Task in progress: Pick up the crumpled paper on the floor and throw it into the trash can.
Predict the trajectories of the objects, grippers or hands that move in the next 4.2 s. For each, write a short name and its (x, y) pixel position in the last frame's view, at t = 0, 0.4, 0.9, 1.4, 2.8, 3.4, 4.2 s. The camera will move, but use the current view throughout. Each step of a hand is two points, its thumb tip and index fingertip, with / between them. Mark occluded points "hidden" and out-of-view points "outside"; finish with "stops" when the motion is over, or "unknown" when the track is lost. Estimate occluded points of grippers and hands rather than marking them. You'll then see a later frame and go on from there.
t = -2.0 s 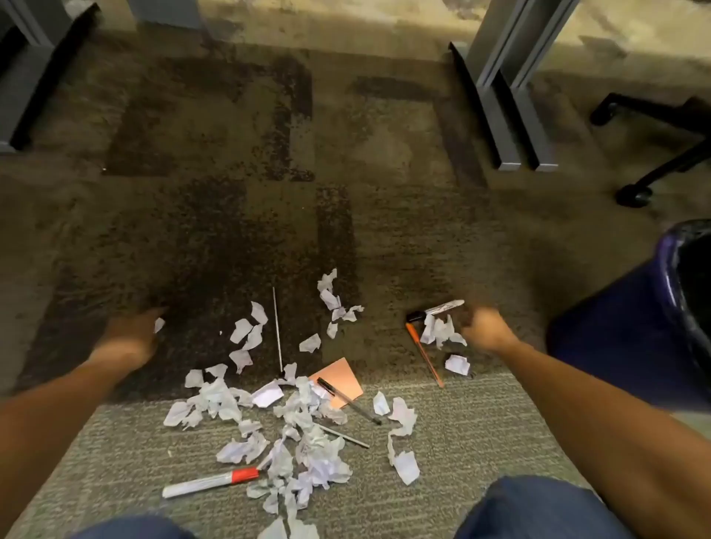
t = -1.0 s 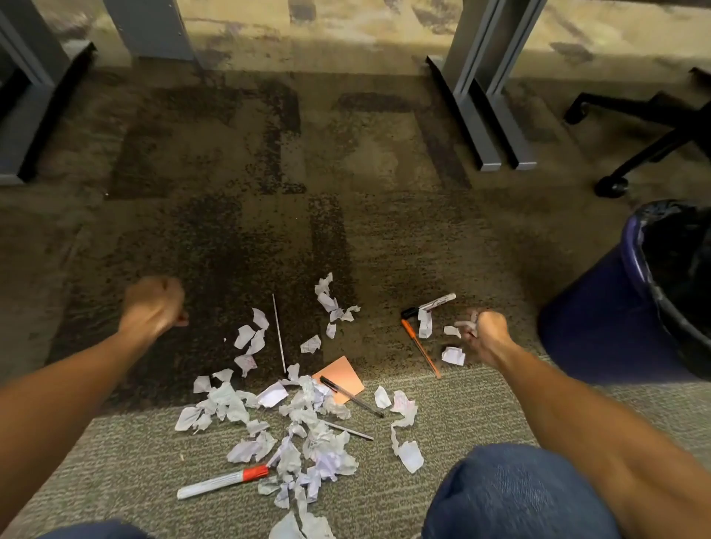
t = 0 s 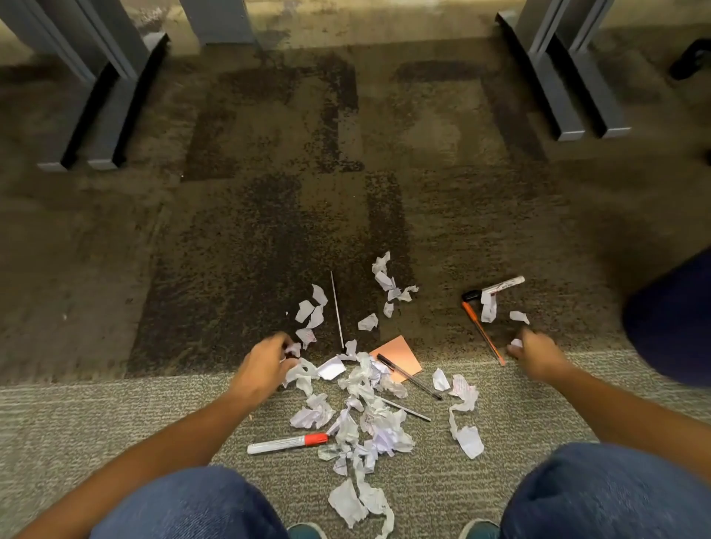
crumpled white paper: (293, 349) (293, 349) (293, 349) (308, 333) hidden hidden hidden
left hand: (298, 361)/(292, 346) (285, 335)/(281, 339) (301, 305)/(305, 309) (316, 334)/(304, 330) (316, 309)/(310, 309) (287, 314)/(306, 310) (329, 318)/(319, 312)
right hand: (511, 347)/(522, 348) (532, 347)/(534, 333) (538, 311)/(538, 309) (511, 319)/(523, 319) (482, 300)/(481, 309) (497, 317)/(479, 314) (433, 382)/(440, 375)

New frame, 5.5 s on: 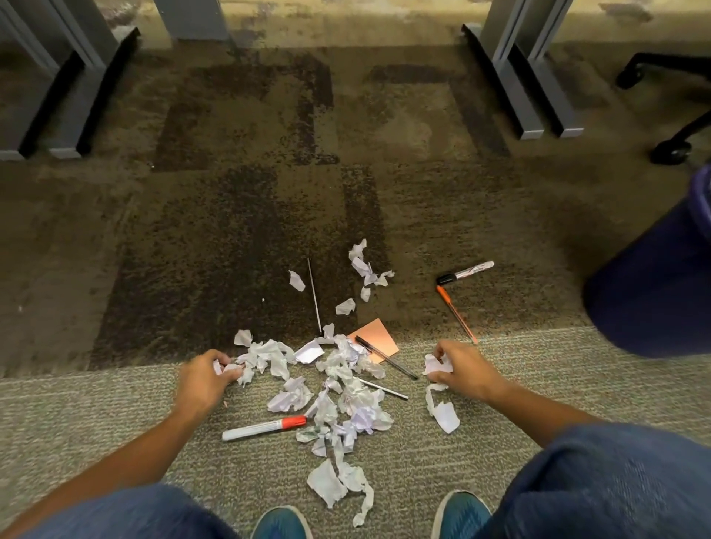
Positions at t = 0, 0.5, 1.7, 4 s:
long crumpled paper strip: (438, 389) (444, 389) (446, 408) hidden
crumpled white paper: (223, 368) (202, 373) (267, 398) hidden
left hand: (242, 371)/(231, 368) (211, 362)/(216, 360) (280, 397)/(277, 392) (683, 115)/(656, 149)
right hand: (427, 375)/(434, 359) (448, 360)/(450, 358) (437, 412)/(437, 404) outside

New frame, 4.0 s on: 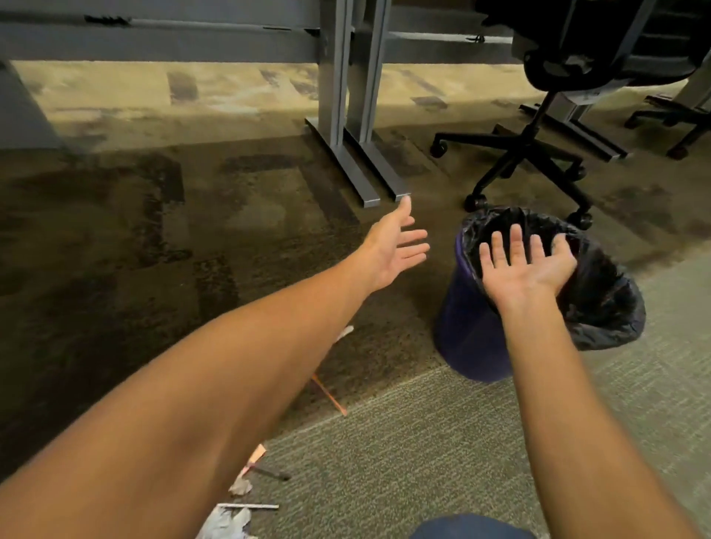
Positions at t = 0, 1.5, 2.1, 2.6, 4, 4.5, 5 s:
crumpled white paper: (216, 366) (216, 366) (216, 366) (216, 366) (199, 344) hidden hidden
left hand: (412, 201)/(416, 223) (145, 404)/(143, 385) (131, 388)/(122, 395) (73, 368)/(73, 403) (24, 419)/(19, 420) (71, 439)/(72, 442) (93, 527)/(104, 493)
right hand: (546, 241)/(529, 231) (222, 342)/(214, 330) (219, 343)/(213, 347) (218, 323)/(219, 335) (199, 342)/(188, 339) (219, 329)/(237, 331) (237, 395)/(240, 362)

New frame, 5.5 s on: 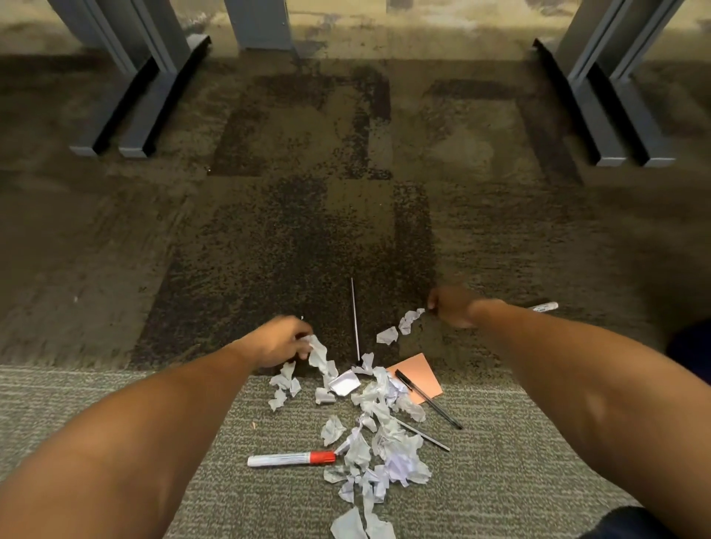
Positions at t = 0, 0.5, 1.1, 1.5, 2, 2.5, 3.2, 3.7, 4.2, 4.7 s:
crumpled white paper: (387, 336) (387, 336) (387, 336) (387, 336) (387, 336) (387, 336) (385, 333) (405, 320) (423, 340) hidden
wad of crumpled paper: (315, 351) (299, 326) (282, 334) (287, 362) (289, 332) (289, 343) hidden hidden hidden (383, 382)
wad of crumpled paper: (410, 320) (410, 320) (408, 319) (405, 319) (413, 301) (409, 287) hidden hidden hidden (398, 388)
left hand: (309, 344)/(307, 352) (312, 312)/(296, 312) (301, 353)/(289, 344) (286, 373)/(283, 355) (296, 313)/(295, 329) (294, 330)/(302, 343) (298, 385)/(296, 370) (289, 353)/(307, 360) (379, 379)/(362, 378) (389, 401)/(374, 387)
right hand: (446, 308)/(432, 311) (434, 293)/(446, 294) (404, 329)/(407, 311) (403, 330)/(404, 317) (411, 310)/(406, 310) (397, 296)/(402, 304) (383, 342)/(382, 328) (410, 327)/(402, 335) (411, 366)/(424, 355) (397, 414)/(412, 389)

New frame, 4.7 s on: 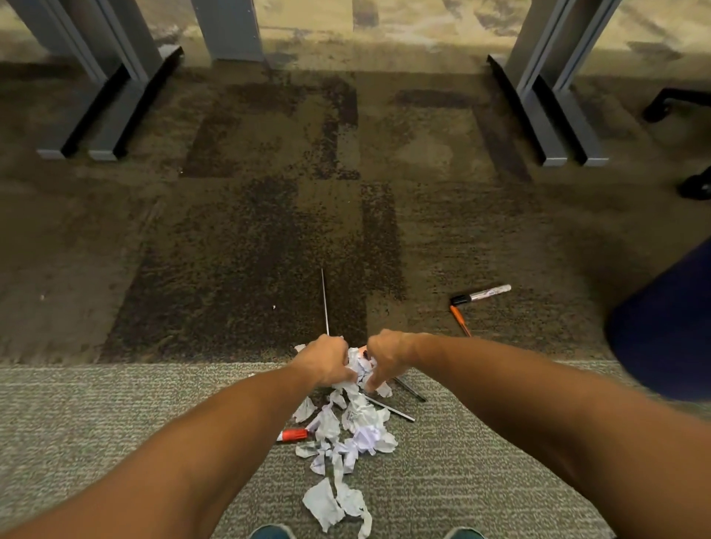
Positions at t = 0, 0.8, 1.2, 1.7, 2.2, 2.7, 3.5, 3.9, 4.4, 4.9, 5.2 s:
wad of crumpled paper: (351, 360) (351, 332) (374, 295) (612, 190) outside hidden hidden hidden hidden hidden hidden
wad of crumpled paper: (366, 365) (420, 331) (476, 255) outside outside hidden hidden hidden hidden hidden hidden
wad of crumpled paper: hidden hidden hidden hidden hidden hidden (254, 393) (253, 393) (251, 393) (285, 406) (306, 414)
wad of crumpled paper: hidden (380, 370) (380, 370) (380, 370) (380, 370) (380, 370) (380, 370) (380, 370) (377, 369) (401, 376) (382, 415)
left hand: (357, 377)/(343, 366) (348, 342)/(350, 339) (368, 296)/(381, 300) (596, 188)/(623, 182) outside outside (252, 283)/(276, 282) (261, 385)/(261, 372) (264, 405)/(263, 395) (275, 396)/(295, 395) (323, 415)/(318, 408)
right hand: (365, 388)/(379, 366) (423, 334)/(415, 341) (456, 251)/(449, 256) outside/(707, 184) outside outside (464, 289)/(458, 282) (394, 394)/(387, 376) (375, 382)/(368, 364) (403, 383)/(386, 383) (373, 420)/(369, 414)

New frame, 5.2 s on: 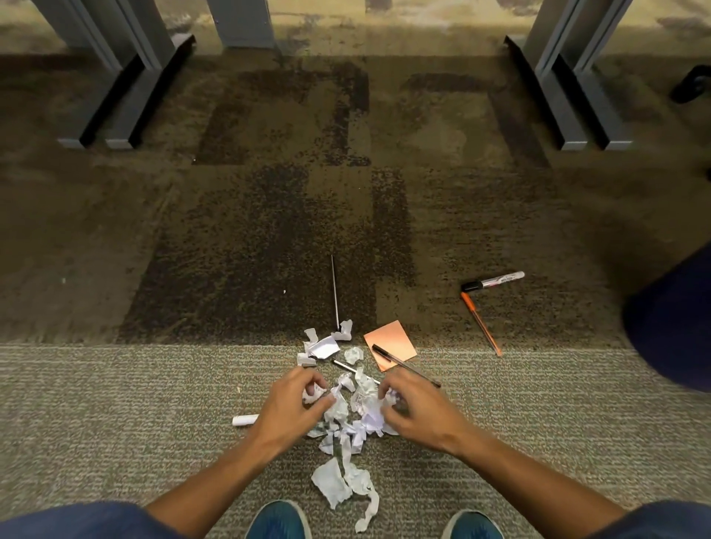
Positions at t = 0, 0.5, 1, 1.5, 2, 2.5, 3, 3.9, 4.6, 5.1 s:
wad of crumpled paper: (314, 395) (332, 408) (313, 386) (287, 388) (297, 391) (306, 394) (297, 383) (322, 404) (280, 371) (281, 353)
wad of crumpled paper: (390, 398) (375, 410) (405, 394) (431, 394) (383, 404) (390, 407) (435, 394) (413, 412) (436, 422) (438, 406)
left hand: (332, 396)/(326, 389) (337, 412)/(338, 405) (316, 394)/(303, 400) (295, 393)/(300, 387) (306, 374)/(306, 383) (319, 392)/(316, 391) (305, 386)/(312, 376) (339, 399)/(335, 402) (294, 365)/(300, 367) (302, 346)/(300, 344)
right hand: (381, 403)/(377, 397) (370, 423)/(376, 413) (405, 389)/(406, 391) (414, 388)/(410, 387) (361, 415)/(367, 394) (372, 413)/(375, 417) (419, 406)/(423, 407) (392, 413)/(397, 415) (436, 408)/(427, 402) (416, 398)/(442, 398)

